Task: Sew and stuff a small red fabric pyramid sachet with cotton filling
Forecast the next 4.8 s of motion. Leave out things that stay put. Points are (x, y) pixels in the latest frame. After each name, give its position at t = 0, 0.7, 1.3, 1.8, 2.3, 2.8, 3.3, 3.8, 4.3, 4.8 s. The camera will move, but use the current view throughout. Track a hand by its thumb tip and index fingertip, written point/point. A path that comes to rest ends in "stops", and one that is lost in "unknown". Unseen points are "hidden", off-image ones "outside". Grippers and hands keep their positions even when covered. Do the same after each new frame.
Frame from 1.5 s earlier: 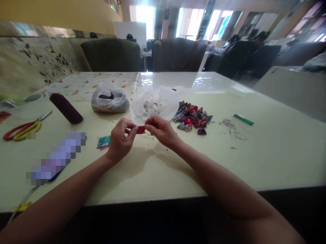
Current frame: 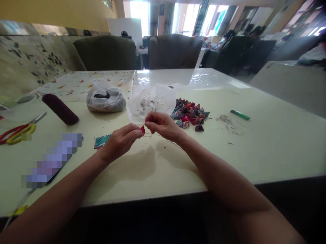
left hand: (141, 136)/(144, 136) (141, 136)/(146, 136) (143, 134)/(140, 133) (143, 133)/(137, 134) (141, 130)/(136, 127) (139, 130)/(138, 131) (139, 130)/(138, 132) (139, 129)/(137, 132) (141, 129)/(140, 130) (140, 130)/(140, 131)
right hand: (145, 124)/(147, 126) (144, 129)/(147, 132) (144, 131)/(143, 135) (143, 131)/(142, 135) (144, 127)/(142, 132) stops

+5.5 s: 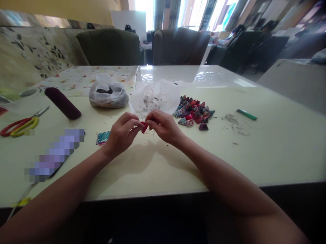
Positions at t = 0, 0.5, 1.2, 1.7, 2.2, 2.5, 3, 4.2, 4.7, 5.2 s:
left hand: (142, 126)/(142, 128) (144, 129)/(145, 131) (146, 132)/(148, 133) (145, 129)/(143, 131) (144, 128)/(142, 131) (145, 129)/(143, 131) (144, 128)/(143, 126) (145, 133)/(145, 133) (143, 133)/(145, 131) (144, 134)/(145, 134)
right hand: (146, 121)/(149, 126) (149, 124)/(149, 128) (149, 127)/(148, 130) (148, 128)/(147, 132) (148, 128)/(146, 132) (148, 128)/(147, 132) (148, 127)/(151, 128) (147, 130)/(147, 131) stops

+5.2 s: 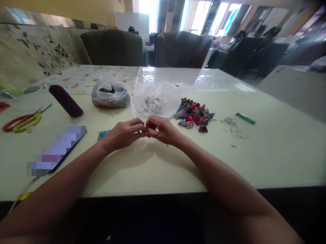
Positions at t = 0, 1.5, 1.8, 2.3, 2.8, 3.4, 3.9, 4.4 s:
small red fabric sachet: (147, 132) (144, 124) (144, 125) (144, 128) (144, 130) (144, 132) (146, 136) (145, 127)
left hand: (145, 134)/(146, 134) (143, 122)/(142, 121) (145, 124)/(142, 123) (147, 126)/(143, 129) (146, 127)/(142, 130) (144, 125)/(141, 129) (146, 129)/(142, 133) (145, 126)/(143, 128)
right hand: (149, 130)/(149, 131) (147, 122)/(145, 124) (146, 124)/(145, 127) (144, 131)/(146, 131) (146, 133)/(148, 134) (147, 130)/(148, 131) (149, 135)/(150, 135) (145, 128)/(147, 128)

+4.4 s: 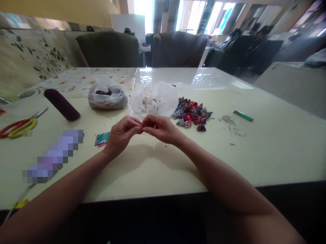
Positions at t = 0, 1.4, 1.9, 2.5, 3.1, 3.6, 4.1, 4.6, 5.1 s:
left hand: (142, 128)/(140, 130) (144, 128)/(140, 126) (141, 125)/(138, 124) (140, 125)/(138, 126) (141, 127)/(138, 129) (141, 127)/(138, 130) (139, 125)/(136, 126) (141, 126)/(138, 129) (138, 123)/(137, 119)
right hand: (143, 129)/(144, 129) (144, 126)/(145, 129) (145, 120)/(147, 123) (145, 123)/(144, 124) (144, 125)/(143, 128) (142, 128)/(142, 131) (147, 122)/(149, 123) (142, 128)/(145, 129) (144, 125)/(147, 129)

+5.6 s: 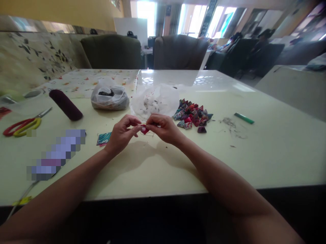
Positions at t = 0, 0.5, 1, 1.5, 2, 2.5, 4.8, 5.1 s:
left hand: (142, 127)/(140, 125) (144, 129)/(141, 129) (145, 131)/(143, 132) (143, 132)/(139, 134) (145, 127)/(142, 126) (142, 124)/(140, 125) (148, 133)/(145, 136) (146, 130)/(144, 135)

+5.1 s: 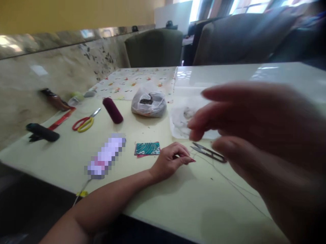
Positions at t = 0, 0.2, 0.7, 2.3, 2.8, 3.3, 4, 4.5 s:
small red fabric sachet: (192, 161) (189, 156) (180, 148) (171, 142) (164, 132) (179, 147) (190, 157) (191, 161)
sewing needle with thread: (204, 158) (204, 158) (194, 153) outside hidden hidden (195, 154) (194, 156)
left hand: (195, 159)/(189, 162) (190, 153)/(187, 157) (182, 145)/(178, 145) (173, 139)/(170, 138) (165, 126)/(162, 129) (181, 144)/(176, 142) (193, 157)/(192, 152) (195, 160)/(190, 157)
right hand: (205, 135)/(205, 104) (218, 132)/(212, 124) (198, 155)/(196, 157) unknown

